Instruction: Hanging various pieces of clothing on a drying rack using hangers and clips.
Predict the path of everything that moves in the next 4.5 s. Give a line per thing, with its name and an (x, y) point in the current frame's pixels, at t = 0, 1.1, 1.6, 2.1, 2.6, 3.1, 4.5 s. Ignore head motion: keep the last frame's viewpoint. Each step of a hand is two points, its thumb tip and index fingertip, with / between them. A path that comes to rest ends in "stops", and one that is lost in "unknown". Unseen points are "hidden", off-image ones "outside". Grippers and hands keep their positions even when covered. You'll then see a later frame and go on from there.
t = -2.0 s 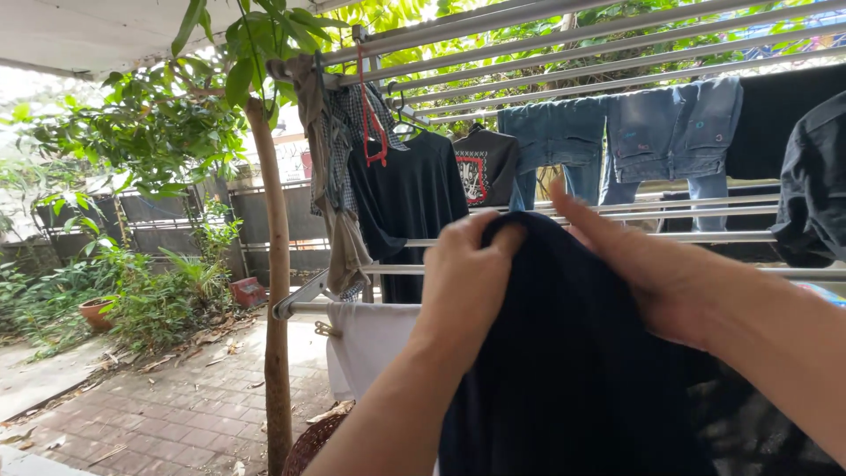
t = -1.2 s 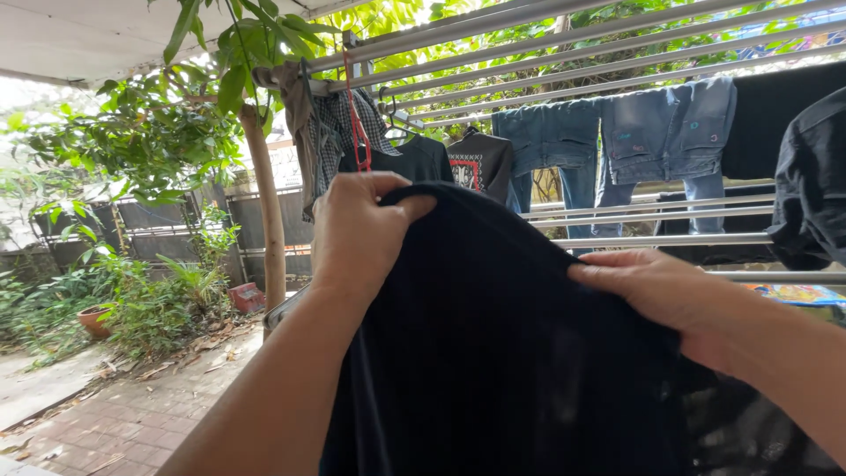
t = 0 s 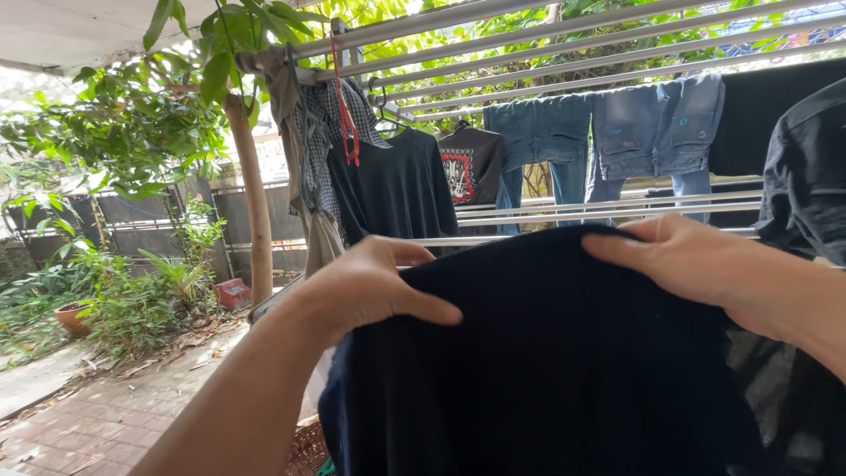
navy button-up shirt: (535, 364) (548, 347) (566, 316) (495, 313) (437, 312) (357, 268) (490, 291)
red plastic hanger: (348, 122) (348, 122) (348, 122) (348, 122) (348, 122) (348, 122) (642, 193)
left hand: (447, 306)/(439, 282) (446, 187)/(470, 212) (435, 191)/(413, 201) (394, 216)/(405, 245) (352, 180)/(387, 205) (327, 149)/(356, 169) (513, 206)/(527, 203)
right hand: (586, 248)/(602, 256) (587, 324)/(594, 321) (635, 183)/(635, 182) (547, 183)/(569, 191) (473, 237)/(479, 249) (378, 92)/(397, 111) (740, 274)/(676, 282)

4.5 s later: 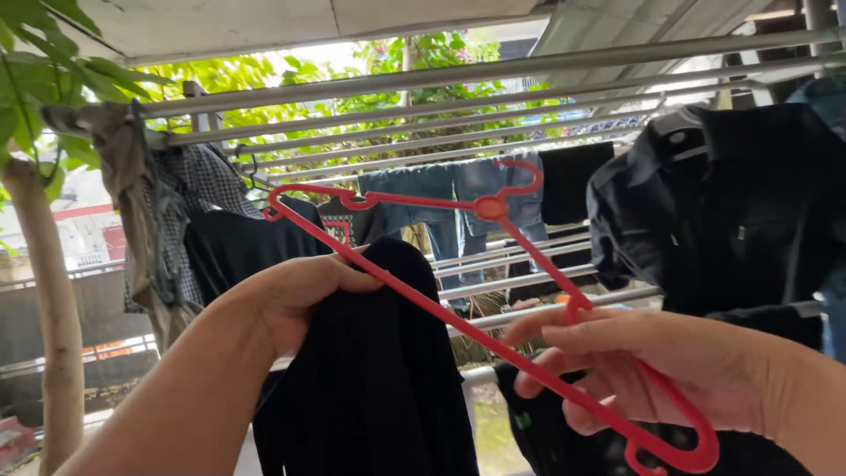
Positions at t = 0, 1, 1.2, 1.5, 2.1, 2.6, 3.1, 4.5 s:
navy button-up shirt: (370, 370) (595, 370) (625, 351) (671, 353) (464, 413) (394, 402) (431, 378) (479, 336)
red plastic hanger: (482, 271) (646, 168) (641, 118) (655, 134) (620, 249) (639, 299) (531, 344) (611, 245)
left hand: (380, 278)/(393, 273) (517, 275)/(517, 258) (544, 350)/(503, 296) (584, 462)/(579, 464) (421, 294)/(447, 317) (373, 306)/(388, 318) (387, 362)/(399, 268) (560, 194)/(522, 166)
right hand: (566, 321)/(525, 333) (617, 244)/(585, 252) (623, 200)/(592, 221) (644, 189)/(604, 215) (668, 293)/(650, 315) (771, 392)/(748, 380) (693, 403)/(667, 397) (589, 344)/(570, 307)

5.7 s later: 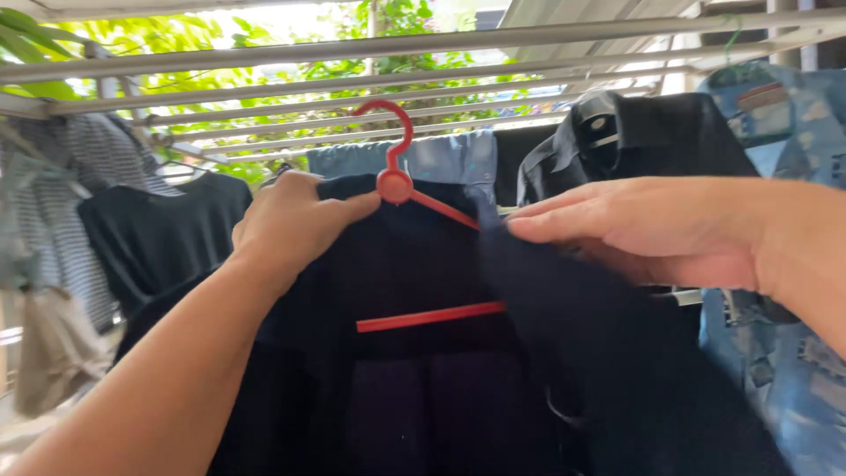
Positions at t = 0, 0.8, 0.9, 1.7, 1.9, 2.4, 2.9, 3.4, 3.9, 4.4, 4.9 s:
navy button-up shirt: (443, 350) (554, 272) (553, 265) (584, 210) (581, 209) (585, 223) (586, 232) (589, 223) (607, 222) stops
red plastic hanger: (403, 245) (462, 150) (466, 140) (533, 116) (533, 116) (574, 122) stops
left hand: (376, 209)/(323, 200) (426, 180)/(403, 165) (441, 187)/(408, 153) (490, 177)/(493, 165) (513, 204)/(514, 198) (522, 232)/(503, 208) (542, 249)/(524, 259) (562, 217)/(558, 211) (576, 218)/(582, 212) (595, 209)/(603, 188) (595, 211)/(602, 191)
right hand: (536, 223)/(531, 220) (611, 113)/(625, 75) (621, 84)/(635, 48) (621, 79)/(636, 55) (617, 84)/(635, 65) (585, 188)/(607, 198) (608, 209)/(637, 224) (587, 214)/(573, 208) (595, 227)/(594, 215) (612, 211)/(616, 207) (620, 208)/(611, 213)

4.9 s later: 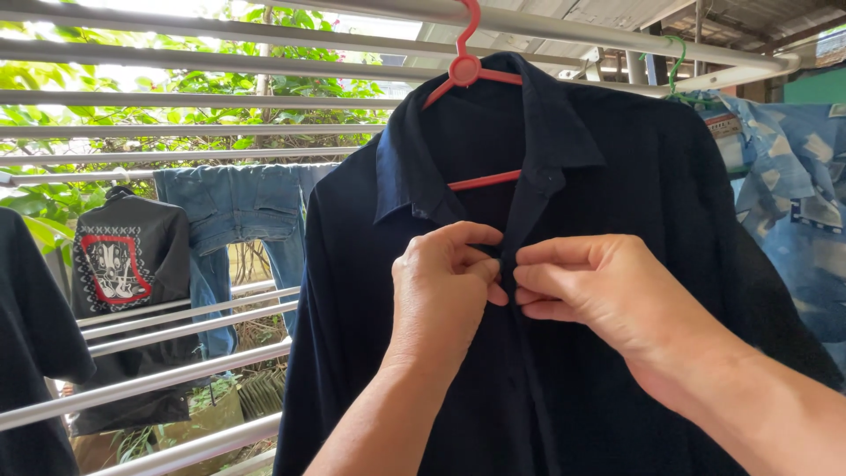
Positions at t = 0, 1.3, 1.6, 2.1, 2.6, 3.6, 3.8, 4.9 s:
navy button-up shirt: (516, 284) (510, 280) (509, 285) (499, 288) (499, 288) (465, 307) (518, 311) (553, 333)
left hand: (493, 266)/(499, 238) (486, 267)/(489, 251) (493, 280)/(480, 231) (397, 322)/(287, 302) (452, 248)/(359, 162) (363, 338)/(240, 307) (403, 409)/(336, 417) outside
right hand: (525, 263)/(513, 267) (497, 276)/(506, 285) (511, 269)/(504, 283) (641, 280)/(680, 270) (611, 143)/(655, 80) outside/(642, 454) outside/(597, 457) outside

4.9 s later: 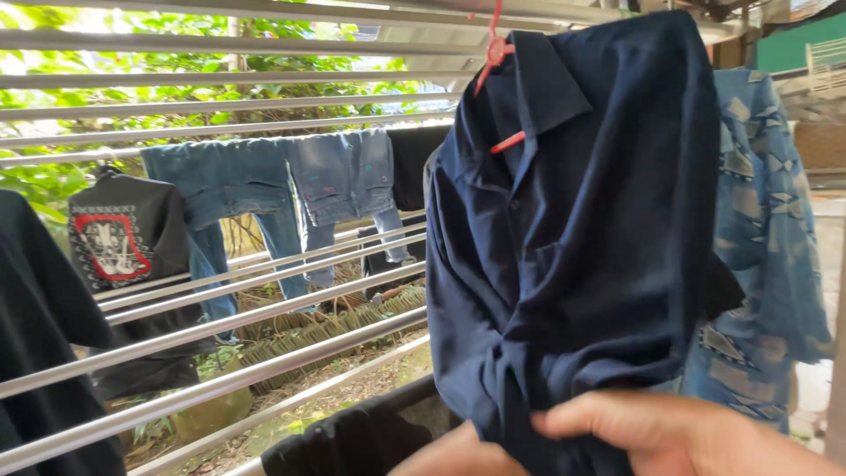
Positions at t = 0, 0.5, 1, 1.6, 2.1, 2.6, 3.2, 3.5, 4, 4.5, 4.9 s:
navy button-up shirt: (568, 251) (465, 231) (475, 234) (475, 218) (388, 269) stops
left hand: outside/(514, 418) (340, 235)/(328, 222) (394, 345)/(360, 323) (415, 375)/(399, 362) (446, 368)/(433, 338) (411, 450)/(416, 404) outside outside unknown
right hand: (540, 385)/(523, 408) (426, 270)/(458, 307) (444, 330)/(439, 339) (549, 321)/(552, 317) (497, 365)/(486, 351) (443, 469)/(428, 457) outside outside outside outside outside

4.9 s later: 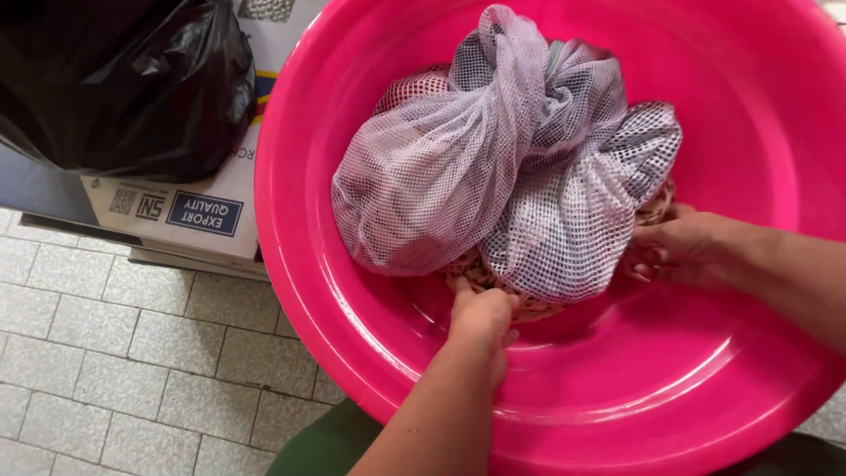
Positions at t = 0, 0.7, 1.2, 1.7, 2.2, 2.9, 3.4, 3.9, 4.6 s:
beige garment with brown spots: (542, 301) (646, 269) (826, 222) hidden hidden hidden hidden hidden hidden
white mesh laundry bag: (579, 212) (587, 224) (616, 205) (493, 150) hidden hidden hidden hidden hidden
left hand: (512, 301)/(478, 271) (559, 314)/(528, 286) (631, 328)/(589, 288) (633, 295)/(491, 165) unknown
right hand: (634, 235)/(643, 215) (644, 205)/(638, 212) (706, 198)/(684, 209) unknown

